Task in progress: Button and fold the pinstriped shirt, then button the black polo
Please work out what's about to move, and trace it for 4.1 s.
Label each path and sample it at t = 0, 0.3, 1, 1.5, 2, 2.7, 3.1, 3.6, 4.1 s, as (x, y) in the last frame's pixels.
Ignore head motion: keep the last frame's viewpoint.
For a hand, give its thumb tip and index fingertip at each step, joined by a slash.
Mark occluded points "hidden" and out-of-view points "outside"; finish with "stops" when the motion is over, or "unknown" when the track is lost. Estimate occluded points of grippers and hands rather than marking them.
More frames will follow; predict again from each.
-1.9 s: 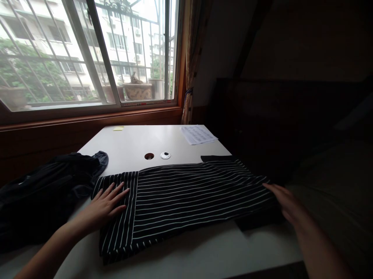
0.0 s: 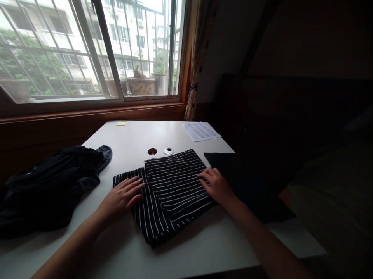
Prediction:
black pinstriped shirt: (165, 192) (167, 189) (170, 189) (170, 190) (162, 186) (157, 198) (158, 198) (160, 198) (159, 194)
left hand: (141, 198)/(147, 185) (145, 206)/(152, 187) (153, 162)/(149, 161) (151, 154)/(148, 155) (127, 156)/(125, 150) (123, 171)/(123, 170) (126, 174)/(125, 171) (126, 170)/(125, 165) (142, 242)/(150, 233)
right hand: (202, 181)/(197, 177) (172, 225)/(166, 206) (180, 204)/(176, 202) (184, 193)/(181, 191) (154, 215)/(152, 212) (171, 235)/(165, 223) (204, 208)/(198, 208) (205, 211)/(194, 206) (198, 209)/(193, 207)

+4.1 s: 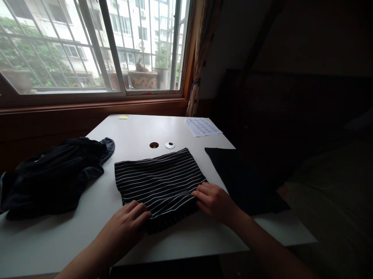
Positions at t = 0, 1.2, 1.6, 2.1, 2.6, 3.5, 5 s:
black pinstriped shirt: (161, 184) (161, 192) stops
left hand: (145, 226)/(153, 219) (130, 165)/(128, 160) (125, 163)/(123, 164) (139, 162)/(140, 152) (156, 173)/(154, 161) (154, 170)/(150, 158) (161, 224)/(163, 198)
right hand: (198, 199)/(194, 197) (191, 173)/(187, 171) (183, 155)/(182, 154) (181, 159)/(177, 154) (176, 216)/(168, 191) (170, 166)/(172, 156) unknown

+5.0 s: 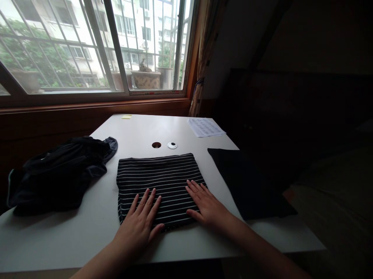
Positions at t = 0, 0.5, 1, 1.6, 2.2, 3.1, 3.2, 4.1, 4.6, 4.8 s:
left hand: (163, 225)/(164, 198) (160, 230)/(163, 203) (163, 169)/(161, 159) (143, 164)/(137, 156) (126, 159)/(126, 157) (122, 159)/(122, 158) (121, 159)/(122, 158) (120, 160)/(121, 159) (120, 160)/(122, 158) (133, 159)/(134, 155)

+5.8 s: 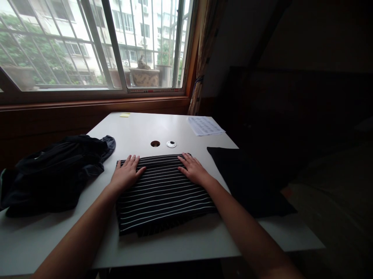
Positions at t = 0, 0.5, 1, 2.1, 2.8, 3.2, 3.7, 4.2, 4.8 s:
black pinstriped shirt: (162, 191) (161, 191) (161, 188) (155, 171) (154, 173) (153, 175) (151, 174) (152, 174) (162, 193)
right hand: (179, 168)/(179, 157) (171, 213)/(165, 190) (178, 221)/(167, 195) (183, 189)/(177, 188) (183, 196)/(181, 196) (188, 178)/(183, 174) (189, 182)/(185, 179) (195, 179)/(191, 165) (214, 205)/(201, 181)

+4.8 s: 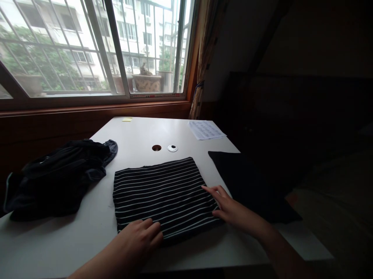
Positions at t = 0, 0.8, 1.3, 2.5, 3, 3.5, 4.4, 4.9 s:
black pinstriped shirt: (163, 198) (165, 208) stops
left hand: (151, 244)/(156, 244) (134, 176)/(131, 175) (128, 171)/(125, 174) (146, 188)/(141, 171) (151, 187)/(152, 171) (165, 204)/(166, 184) (136, 188)/(132, 174) (156, 180)/(154, 167)
right hand: (215, 211)/(202, 186) (173, 182)/(173, 169) (175, 177)/(178, 164) (171, 184)/(169, 170) unknown

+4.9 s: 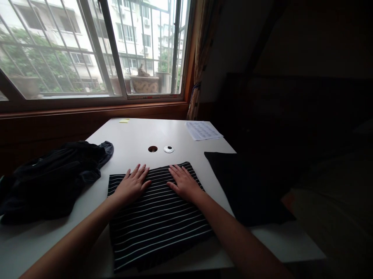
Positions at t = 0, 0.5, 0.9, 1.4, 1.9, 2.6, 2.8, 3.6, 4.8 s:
black pinstriped shirt: (159, 210) (159, 210) (153, 204) (163, 193) (168, 210) (169, 212) (169, 212) (168, 209) (167, 209)
left hand: (151, 181)/(150, 168) (145, 181)/(145, 169) (137, 176)/(137, 166) (135, 186)/(140, 176) (139, 210)/(138, 213) (155, 159)/(153, 156) (157, 160)/(156, 159) (145, 156)/(148, 153) (146, 153)/(149, 149)
right hand: (168, 182)/(169, 168) (190, 175)/(190, 165) (189, 239)/(182, 228) (204, 186)/(199, 187) (199, 180)/(198, 178) (203, 189)/(200, 177) (203, 189)/(200, 176) (190, 169)/(188, 165) (190, 171)/(191, 164)

